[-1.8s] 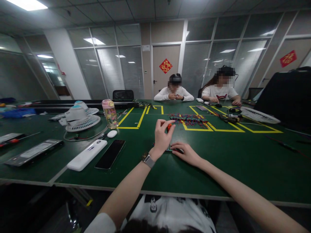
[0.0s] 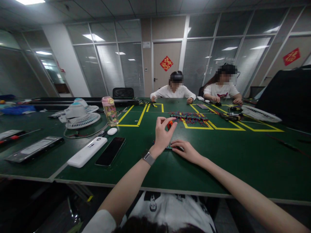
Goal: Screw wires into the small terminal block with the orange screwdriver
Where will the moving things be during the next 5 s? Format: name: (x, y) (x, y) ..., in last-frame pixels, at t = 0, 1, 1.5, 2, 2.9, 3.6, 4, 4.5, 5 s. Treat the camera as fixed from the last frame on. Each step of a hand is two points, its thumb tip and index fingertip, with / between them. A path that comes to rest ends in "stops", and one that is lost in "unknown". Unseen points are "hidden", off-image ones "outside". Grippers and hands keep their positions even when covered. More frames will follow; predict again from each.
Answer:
left hand: (174, 123)/(175, 118) (175, 124)/(177, 119) (174, 123)/(176, 118) (174, 123)/(176, 117) (170, 121)/(175, 116) (168, 121)/(171, 115) (167, 120)/(170, 115) (167, 119)/(169, 116) (171, 121)/(170, 117)

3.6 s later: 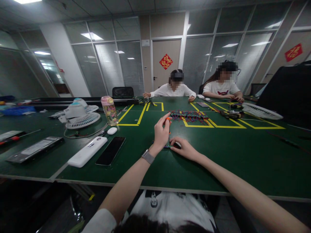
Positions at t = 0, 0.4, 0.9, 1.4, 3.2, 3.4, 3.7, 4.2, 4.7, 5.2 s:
orange-handled screwdriver: (169, 128) (168, 128) (167, 129) (167, 127) (160, 123) (157, 120) (169, 139) stops
small green terminal block with wires: (168, 146) (168, 145) (169, 145) (169, 145) (171, 144) (172, 144) stops
left hand: (168, 120)/(171, 114) (167, 119)/(170, 113) (167, 118)/(168, 114) (171, 120)/(170, 115) (155, 116)/(154, 109) (167, 120)/(167, 118) (172, 146)/(171, 143) stops
right hand: (172, 148)/(172, 147) (172, 147)/(172, 146) (172, 146)/(172, 145) (172, 146)/(172, 145) (174, 139)/(174, 141) (175, 137)/(174, 139) stops

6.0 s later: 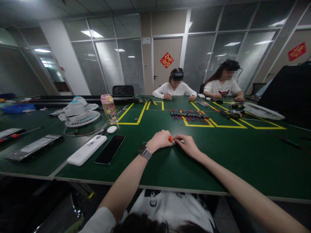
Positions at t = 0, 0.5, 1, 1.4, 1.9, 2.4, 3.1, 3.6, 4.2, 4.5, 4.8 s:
orange-handled screwdriver: (170, 139) (171, 140) (171, 140) (170, 138) (169, 138) (168, 134) (168, 133) (169, 135) (171, 136) stops
small green terminal block with wires: (174, 142) (174, 143) (174, 144) (174, 145) (172, 144) (173, 143) (207, 141) (271, 142) (282, 140) stops
left hand: (172, 144)/(170, 143) (173, 145)/(170, 143) (173, 144)/(170, 143) (171, 141)/(169, 138) (171, 140)/(169, 139) (169, 135)/(168, 134) (170, 136)/(170, 135) (171, 137)/(171, 137) (172, 137)/(171, 138) stops
right hand: (175, 140)/(173, 142) (175, 142)/(174, 143) (176, 142)/(174, 143) (178, 138)/(175, 139) (175, 144)/(171, 143) (173, 147)/(169, 145) (209, 146)/(206, 143) (265, 142)/(266, 142) (279, 142)/(280, 142) stops

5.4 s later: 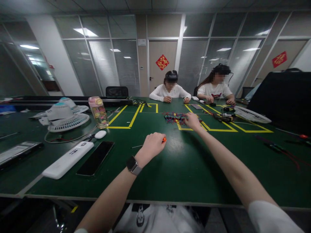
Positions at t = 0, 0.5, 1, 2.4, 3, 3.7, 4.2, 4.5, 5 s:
orange-handled screwdriver: (164, 139) (167, 143) (170, 144) (163, 135) stops
small green terminal block with wires: hidden (165, 118) (160, 121) (163, 155) stops
left hand: (166, 140)/(165, 141) (168, 143)/(167, 144) (171, 145)/(170, 145) (164, 125)/(168, 126) (166, 127)/(172, 123) (169, 128)/(175, 125) (169, 128)/(170, 125) (168, 129)/(173, 125) (171, 131)/(171, 128)
right hand: (186, 118)/(185, 116) (164, 118)/(165, 115) (158, 123)/(158, 122) (165, 157)/(162, 156) (165, 158)/(163, 154) (164, 157)/(164, 157) stops

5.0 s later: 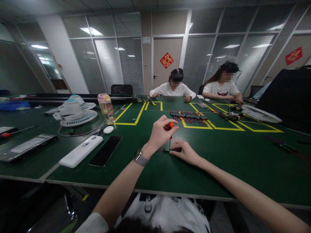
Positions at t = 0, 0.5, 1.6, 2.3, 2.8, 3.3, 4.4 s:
orange-handled screwdriver: (171, 132) (173, 133) (169, 134) (169, 132) (167, 125) (171, 130) (175, 129)
left hand: (178, 127)/(178, 124) (176, 124)/(184, 121) (175, 124)/(179, 122) (175, 124)/(174, 123) (181, 130)/(175, 133) (176, 126)/(182, 123) (182, 128)/(183, 127)
right hand: (170, 152)/(169, 152) (169, 152)/(167, 150) (171, 153)/(167, 150) (171, 152)/(170, 151) (171, 152)/(170, 152) (170, 146)/(169, 138) (171, 137)/(171, 141)

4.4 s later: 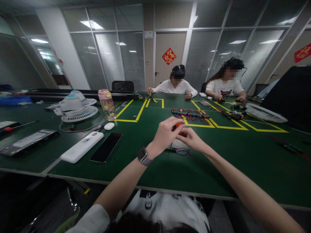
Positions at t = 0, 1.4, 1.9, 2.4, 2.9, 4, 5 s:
left hand: (185, 126)/(186, 125) (188, 125)/(193, 126) (183, 123)/(188, 124) (190, 128)/(189, 128) (183, 123)/(187, 122) (179, 123)/(185, 118) (179, 125)/(179, 118)
right hand: (173, 136)/(172, 139) (173, 149)/(173, 148) (173, 150)/(173, 149) (174, 150)/(174, 150) (173, 150)/(174, 149) (172, 150)/(170, 148) (171, 149)/(170, 149)

